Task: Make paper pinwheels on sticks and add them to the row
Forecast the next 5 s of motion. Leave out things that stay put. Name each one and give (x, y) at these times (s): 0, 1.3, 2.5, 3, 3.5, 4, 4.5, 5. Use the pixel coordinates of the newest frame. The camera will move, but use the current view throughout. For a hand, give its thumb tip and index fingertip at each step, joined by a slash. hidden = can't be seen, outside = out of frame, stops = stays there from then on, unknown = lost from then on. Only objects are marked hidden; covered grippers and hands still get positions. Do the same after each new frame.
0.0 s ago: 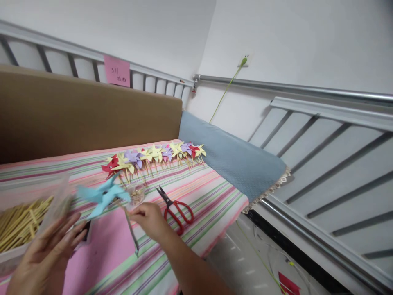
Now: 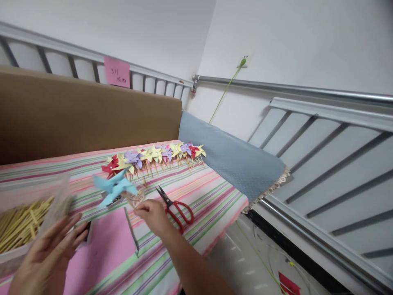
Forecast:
light blue paper pinwheel on a stick: (115, 188) (169, 153) stops
pink paper square with diagonal slits: outside outside outside outside outside (56, 270) (108, 226) (105, 244)
left hand: (76, 230)/(72, 217) (91, 225)/(89, 219) (74, 280)/(81, 284) (67, 280)/(73, 286) (76, 274)/(78, 284) (88, 257)/(95, 255) (105, 236)/(100, 223) (113, 243)/(111, 231)
right hand: (134, 212)/(134, 213) (172, 169)/(174, 168) outside outside unknown

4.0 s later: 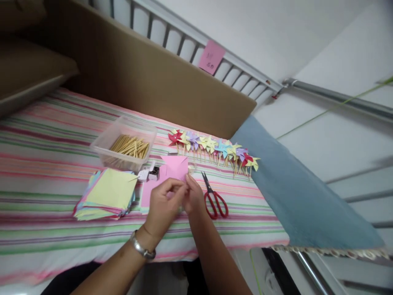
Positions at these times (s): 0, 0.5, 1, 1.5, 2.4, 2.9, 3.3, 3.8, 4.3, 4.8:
pink paper square with diagonal slits: (164, 180) (190, 176) (188, 185) (188, 184) (188, 187) (188, 186) (189, 186) (189, 187) (195, 183) (191, 177)
left hand: (184, 185)/(186, 187) (182, 180)/(176, 171) (185, 188)/(182, 180) (183, 186)/(183, 179) (182, 181)/(179, 183) (181, 179)/(176, 184) (182, 178)/(178, 183) (176, 174)/(175, 174) (193, 193)/(189, 179) (189, 180)/(189, 179)

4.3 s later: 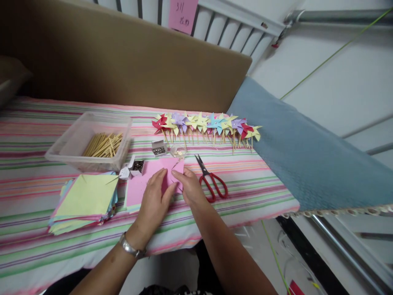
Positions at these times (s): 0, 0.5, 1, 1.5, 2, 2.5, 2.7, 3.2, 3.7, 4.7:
pink paper square with diagonal slits: (174, 174) (160, 170) (162, 175) (167, 164) (154, 169) (133, 164) (131, 166) (128, 167) (132, 168) (134, 171)
red-handled scissors: (208, 176) (208, 176) (208, 176) (208, 176) (208, 176) (204, 177) (204, 179) (189, 238) (162, 250) (154, 239)
left hand: (175, 184)/(171, 169) (163, 172)/(167, 169) (162, 173)/(159, 170) (163, 172)/(164, 173) (156, 170)/(155, 169) (135, 165)/(132, 161) (131, 167)/(129, 161) (130, 168)/(130, 162) (133, 169)/(133, 163) (136, 171)/(132, 167)
right hand: (172, 171)/(170, 167) (171, 174)/(159, 171) (177, 168)/(175, 165) (177, 167)/(178, 168) (163, 175)/(162, 173) (206, 187)/(207, 179) (206, 187)/(208, 178) (182, 234)/(182, 219) (156, 244)/(158, 232) (147, 229)/(152, 224)

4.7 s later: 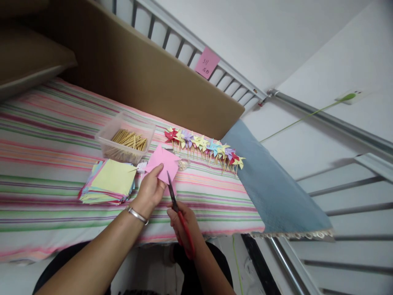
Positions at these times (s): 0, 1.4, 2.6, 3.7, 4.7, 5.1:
pink paper square with diagonal slits: (163, 165) (163, 164) (162, 167) (202, 236) outside outside
red-handled scissors: (177, 212) (177, 211) (200, 228) (298, 291) hidden hidden
left hand: (164, 165)/(162, 161) (165, 164)/(163, 160) (163, 166)/(163, 161) (205, 247)/(196, 230) outside/(253, 294) outside
right hand: (169, 208)/(167, 208) (167, 208)/(167, 210) (189, 229)/(188, 214) (225, 252)/(225, 221) outside outside

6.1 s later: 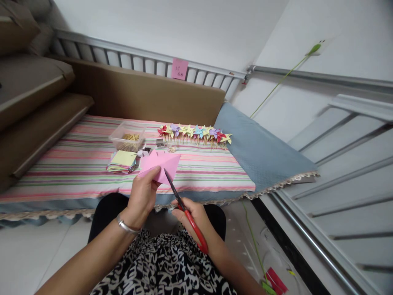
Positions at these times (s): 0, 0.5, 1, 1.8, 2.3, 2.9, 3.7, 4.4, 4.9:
pink paper square with diagonal slits: (160, 166) (152, 161) (172, 185) (160, 176) (157, 174) (159, 176) (159, 174) (150, 168) (166, 193)
red-handled scissors: (184, 209) (186, 215) (198, 181) (191, 193) (188, 215) (188, 217) (187, 215) (188, 218) (191, 181)
left hand: (160, 167)/(158, 163) (153, 162)/(151, 161) (170, 183)/(167, 185) (163, 176)/(163, 171) (160, 175)/(160, 170) (162, 176)/(162, 172) (162, 175)/(162, 171) (153, 170)/(154, 165) (168, 193)/(169, 190)
right hand: (172, 211)/(171, 206) (180, 218)/(175, 208) (187, 183)/(189, 171) (180, 199)/(179, 184) (177, 220)/(175, 214) (176, 222)/(174, 213) (176, 220)/(174, 214) (186, 228)/(177, 216) (181, 186)/(182, 171)

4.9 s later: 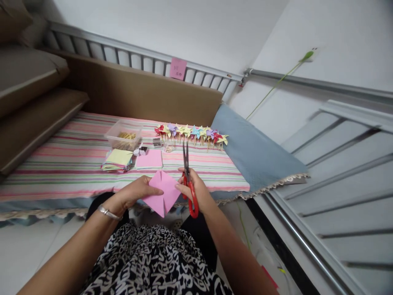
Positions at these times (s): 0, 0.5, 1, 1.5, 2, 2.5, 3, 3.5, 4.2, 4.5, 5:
pink paper square with diagonal slits: (162, 193) (165, 174) (153, 169) (153, 170) (154, 171) (154, 172) (153, 171) (151, 175) (165, 182) (162, 179) (155, 176)
red-handled scissors: (188, 180) (189, 174) (180, 189) (183, 207) (182, 209) (181, 209) (180, 209) (198, 210) (190, 180) (186, 180) (186, 210)
left hand: (165, 192)/(166, 190) (153, 171)/(154, 171) (156, 172)/(154, 169) (155, 171)/(153, 169) (156, 173)/(154, 169) (156, 173)/(154, 170) (155, 173)/(153, 169) (151, 176)/(151, 173) (157, 175)/(161, 174) (164, 179)/(164, 174) (158, 175)/(157, 171)
right hand: (177, 185)/(179, 170) (178, 176)/(183, 167) (169, 192)/(171, 178) (172, 207)/(170, 206) (170, 211)/(169, 208) (170, 210)/(168, 208) (169, 213)/(168, 209) (192, 214)/(187, 204) (180, 183)/(183, 174) (176, 182)/(181, 173) (176, 213)/(173, 204)

